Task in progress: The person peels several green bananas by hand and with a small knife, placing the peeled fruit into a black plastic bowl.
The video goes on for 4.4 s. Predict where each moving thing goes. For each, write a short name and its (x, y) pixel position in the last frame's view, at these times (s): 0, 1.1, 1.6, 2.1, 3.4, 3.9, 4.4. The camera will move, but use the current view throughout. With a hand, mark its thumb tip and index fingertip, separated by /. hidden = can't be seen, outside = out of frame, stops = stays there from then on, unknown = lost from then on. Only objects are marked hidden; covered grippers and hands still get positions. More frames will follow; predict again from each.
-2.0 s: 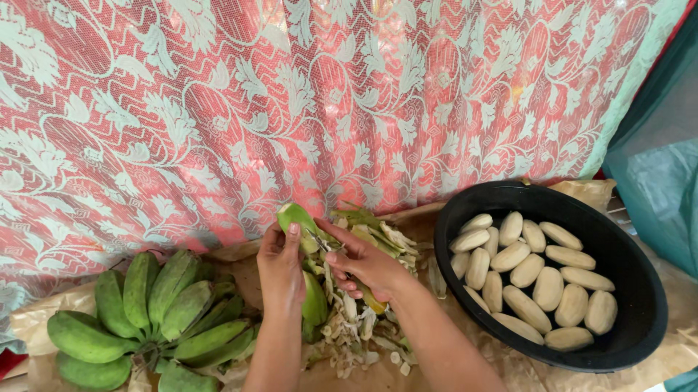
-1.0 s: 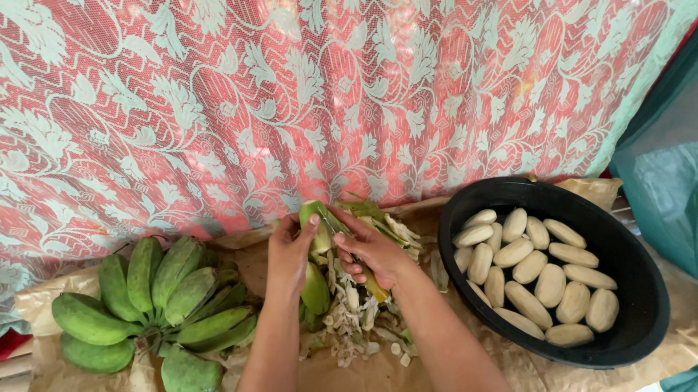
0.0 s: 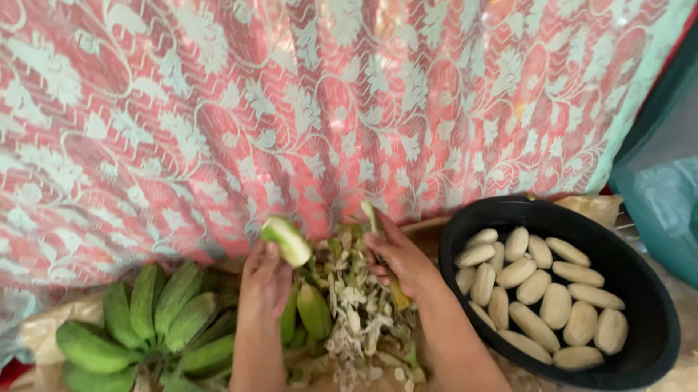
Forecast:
small green banana with pale flesh: (286, 241) (316, 245) (296, 234) (300, 237) (303, 244) (315, 250) (315, 252)
small knife with yellow handle: (386, 258) (354, 276) (356, 271) (347, 278) (355, 275) (357, 281) (360, 280)
left hand: (272, 244)/(279, 223) (315, 251)/(309, 229) (279, 241)/(289, 224) (288, 241)/(292, 223) (286, 243)/(297, 226) (313, 251)/(314, 232) (315, 253)/(312, 233)
right hand: (367, 240)/(370, 210) (336, 255)/(329, 231) (340, 249)/(337, 226) (328, 268)/(322, 234) (342, 257)/(326, 240) (335, 262)/(326, 234) (340, 255)/(330, 236)

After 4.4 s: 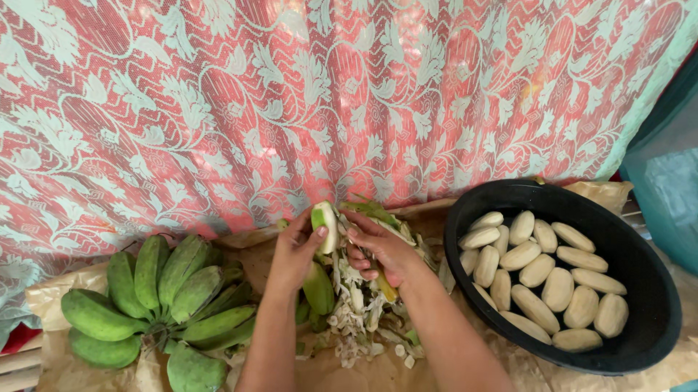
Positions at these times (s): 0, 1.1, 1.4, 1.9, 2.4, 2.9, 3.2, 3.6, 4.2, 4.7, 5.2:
small green banana with pale flesh: (324, 228) (330, 233) (324, 219) (333, 218) (325, 229) (280, 206) (309, 207) (312, 209) (305, 213) (310, 215) (324, 215)
small knife with yellow handle: (369, 258) (377, 252) (369, 256) (370, 253) (373, 257) (393, 238) (366, 246) (353, 249) (351, 257) (359, 257) (357, 255)
left hand: (325, 228)/(322, 207) (329, 244)/(331, 213) (315, 221)/(320, 197) (343, 228)/(331, 199) (326, 243)/(324, 210) (274, 209)/(271, 190) (301, 211)/(300, 196) (308, 216)/(298, 200) (300, 211)/(300, 200) (311, 215)/(304, 198) (319, 218)/(319, 200)
right hand: (351, 231)/(341, 212) (361, 228)/(347, 215) (352, 233)/(344, 206) (355, 229)/(347, 212) (358, 237)/(340, 219) (380, 210)/(378, 191) (346, 236)/(353, 194) (335, 241)/(336, 202) (331, 248)/(326, 212) (341, 238)/(334, 214) (336, 246)/(340, 200)

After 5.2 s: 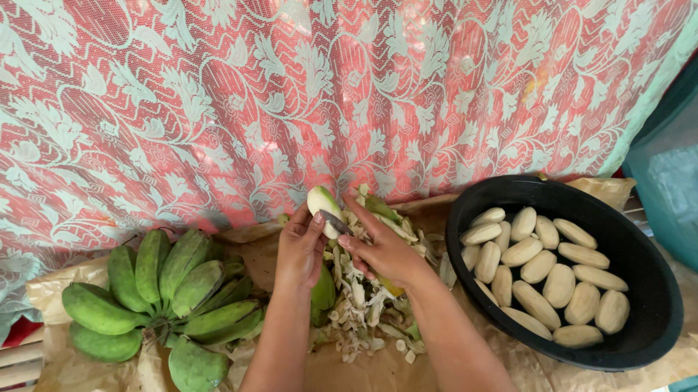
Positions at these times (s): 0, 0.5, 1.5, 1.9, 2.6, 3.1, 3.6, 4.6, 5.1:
small knife with yellow handle: (359, 252) (370, 250) (373, 250) (383, 243) (362, 251) (372, 250) (361, 252) stops
left hand: (320, 214)/(321, 196) (330, 216)/(325, 193) (331, 231)/(324, 196) (326, 235)/(326, 202) (333, 222)/(321, 196) (326, 228)/(320, 194) (315, 213)/(306, 197) (311, 214)/(313, 193) (319, 212)/(316, 195)
right hand: (338, 242)/(342, 196) (352, 227)/(342, 202) (355, 229)/(343, 203) (376, 212)/(358, 191) (344, 234)/(340, 205) (360, 229)/(345, 208) (341, 239)/(339, 207) (349, 241)/(335, 213) (343, 238)/(336, 211)

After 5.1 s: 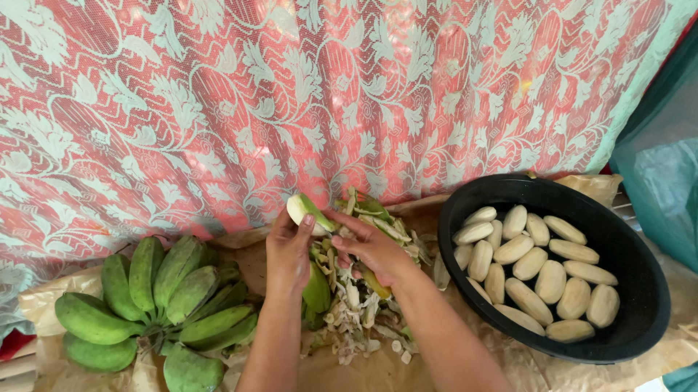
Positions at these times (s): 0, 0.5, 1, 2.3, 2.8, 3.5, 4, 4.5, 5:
small green banana with pale flesh: (309, 215) (315, 215) (317, 217) (311, 213) (312, 215) (321, 216) (291, 208) (326, 219) (329, 221)
small knife with yellow handle: (356, 257) (358, 260) (362, 259) (358, 261) (364, 264) (365, 257) (386, 236) (361, 252) (364, 257)
left hand: (310, 217)/(306, 200) (319, 222)/(308, 206) (315, 222)/(311, 204) (314, 220)/(305, 203) (296, 217)/(301, 200) (324, 226)/(315, 201) (283, 217)/(279, 194) (332, 234)/(315, 212) (336, 236)/(322, 216)
right hand: (334, 242)/(327, 215) (337, 239)/(326, 210) (342, 235)/(330, 215) (337, 237)/(325, 216) (340, 243)/(326, 213) (350, 232)/(341, 225) (364, 224)/(382, 188) (345, 234)/(344, 203) (351, 230)/(346, 206)

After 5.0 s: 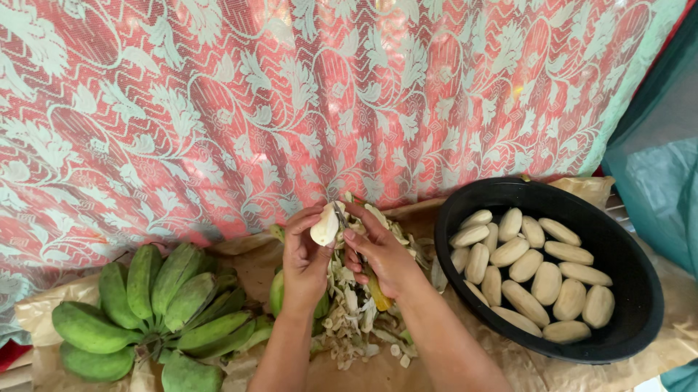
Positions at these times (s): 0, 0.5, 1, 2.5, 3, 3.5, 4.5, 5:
small green banana with pale flesh: (326, 224) (303, 216) (312, 216) (320, 225) (329, 230) (334, 241) (325, 243) (324, 248)
small knife with yellow handle: (361, 259) (373, 256) (352, 251) (355, 263) (358, 264) (369, 251) (372, 261) (377, 261)
left hand: (333, 239)/(318, 219) (289, 221)/(295, 200) (302, 225)/(298, 209) (303, 226)/(318, 206) (311, 226)/(328, 214) (320, 228)/(335, 216) (311, 229)/(326, 222) (313, 232)/(326, 227)
right hand: (348, 233)/(342, 209) (348, 251)/(339, 210) (332, 250)/(335, 203) (341, 276)/(335, 214) (349, 279)/(344, 211) (352, 257)/(343, 211) (351, 261)/(338, 220) (351, 252)/(339, 228)

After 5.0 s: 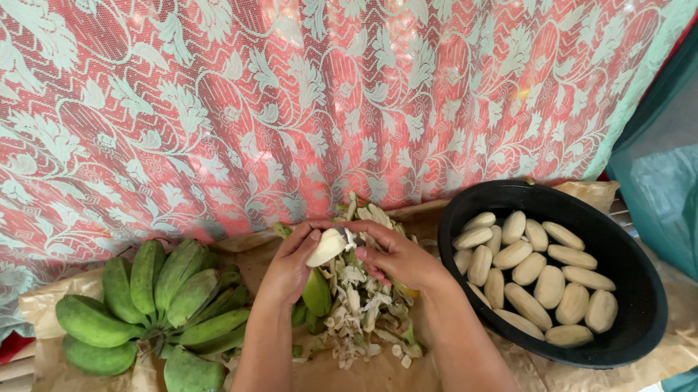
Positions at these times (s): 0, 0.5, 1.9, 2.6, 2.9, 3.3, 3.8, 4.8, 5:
small knife with yellow handle: (381, 261) (379, 261) (359, 243) (345, 258) (354, 252) (364, 252) (346, 266) (355, 256) (362, 242)
left hand: (317, 231)/(330, 226) (322, 232)/(333, 227) (308, 236)/(317, 208) (305, 229)/(321, 213) (309, 235)/(327, 214) (311, 236)/(326, 212) (310, 232)/(322, 213) (312, 234)/(326, 212) (315, 236)/(330, 214)
right hand: (355, 252)/(343, 228) (358, 248)/(341, 226) (339, 244)/(327, 212) (334, 271)/(331, 211) (341, 264)/(331, 215) (343, 261)/(332, 214) (337, 279)/(334, 211) (344, 271)/(335, 215) (345, 251)/(337, 216)

